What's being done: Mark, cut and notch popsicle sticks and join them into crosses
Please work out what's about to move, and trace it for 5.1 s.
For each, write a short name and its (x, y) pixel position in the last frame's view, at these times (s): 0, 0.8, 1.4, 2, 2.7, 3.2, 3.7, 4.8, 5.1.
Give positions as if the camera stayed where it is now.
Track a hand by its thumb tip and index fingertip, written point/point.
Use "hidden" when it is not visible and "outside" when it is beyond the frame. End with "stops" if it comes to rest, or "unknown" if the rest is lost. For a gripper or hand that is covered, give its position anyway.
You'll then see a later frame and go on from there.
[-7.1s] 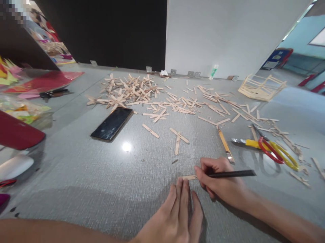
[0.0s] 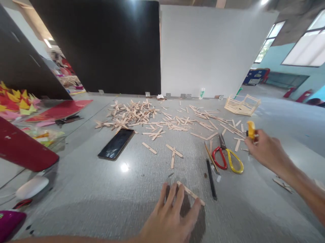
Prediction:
wooden popsicle stick: (191, 193) (188, 184) (188, 186) (189, 188) stops
large yellow utility knife: (251, 131) (224, 178) (227, 185) (232, 188) (232, 189) (229, 199) (230, 201) (230, 196) (229, 197)
left hand: (190, 222)/(198, 200) (191, 215)/(194, 190) (179, 194)/(183, 201) (192, 218)/(194, 191) (196, 216)/(193, 189) (186, 218)/(199, 197) (185, 216)/(198, 195) (182, 205)/(197, 193) (184, 208)/(196, 195)
right hand: (244, 137)/(244, 140) (193, 172)/(190, 174) (197, 175)/(195, 180) (192, 179)/(198, 191) (191, 182)/(195, 191) (193, 183)/(198, 197) (194, 186)/(201, 198) (192, 183)/(199, 197) (193, 185)/(198, 197)

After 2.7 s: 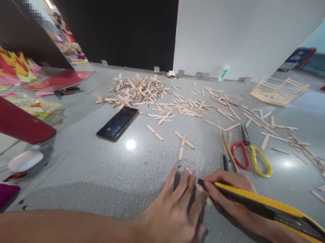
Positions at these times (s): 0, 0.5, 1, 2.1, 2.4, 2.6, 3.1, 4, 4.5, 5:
large yellow utility knife: (264, 206) (258, 217) (259, 220) (262, 216) (258, 215) (262, 212) (265, 215) (269, 217) (267, 214) (265, 219)
left hand: (205, 222)/(204, 190) (192, 219)/(211, 201) (192, 218)/(211, 199) (189, 205)/(209, 197) (191, 208)/(208, 197) (192, 210)/(209, 196) (196, 214)/(209, 197) (196, 218)/(210, 198) (197, 219)/(209, 198) (197, 216)/(210, 195)
right hand: (204, 182)/(207, 193) (206, 184)/(211, 201) (207, 187)/(214, 203) (205, 185)/(213, 202) (205, 186)/(210, 200) (207, 185)/(210, 199) (204, 181)/(204, 191) (208, 185)/(214, 204) (204, 183)/(206, 197) (203, 187)/(211, 202)

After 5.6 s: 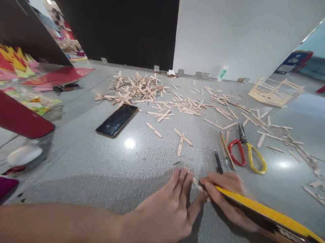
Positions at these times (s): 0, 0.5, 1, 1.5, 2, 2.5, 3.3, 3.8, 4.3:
wooden popsicle stick: (197, 184) (198, 185) (196, 183) (196, 184) (195, 179) (189, 172) (190, 177) stops
large yellow utility knife: (260, 213) (260, 208) (259, 215) (275, 208) (283, 186) (288, 172) stops
slim orange craft knife: (227, 150) (227, 150) (227, 150) (227, 150) (227, 150) (220, 139) (210, 183) stops
left hand: (191, 212)/(206, 189) (192, 213)/(205, 191) (191, 212)/(203, 188) (191, 210)/(203, 188) (169, 192)/(181, 180) (183, 174)/(176, 182) (180, 179)/(173, 185) stops
right hand: (205, 183)/(213, 198) (202, 179)/(203, 191) (202, 185)/(209, 199) (208, 180)/(211, 194) unknown

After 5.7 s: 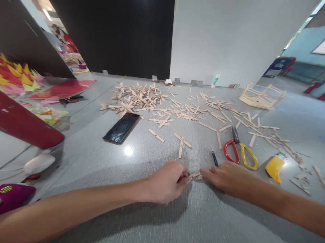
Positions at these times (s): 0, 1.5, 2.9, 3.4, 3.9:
wooden popsicle stick: (194, 175) (191, 171) (196, 151) stops
slim orange craft knife: (202, 176) (197, 175) (219, 171) (206, 174) hidden
left hand: (187, 180)/(181, 190) (186, 181)/(186, 195) (195, 161)/(192, 178) (185, 163)/(185, 178) (185, 162)/(186, 177)
right hand: (218, 175)/(210, 180) (209, 168)/(207, 174) (230, 181)/(208, 166) (200, 194)/(187, 189) unknown

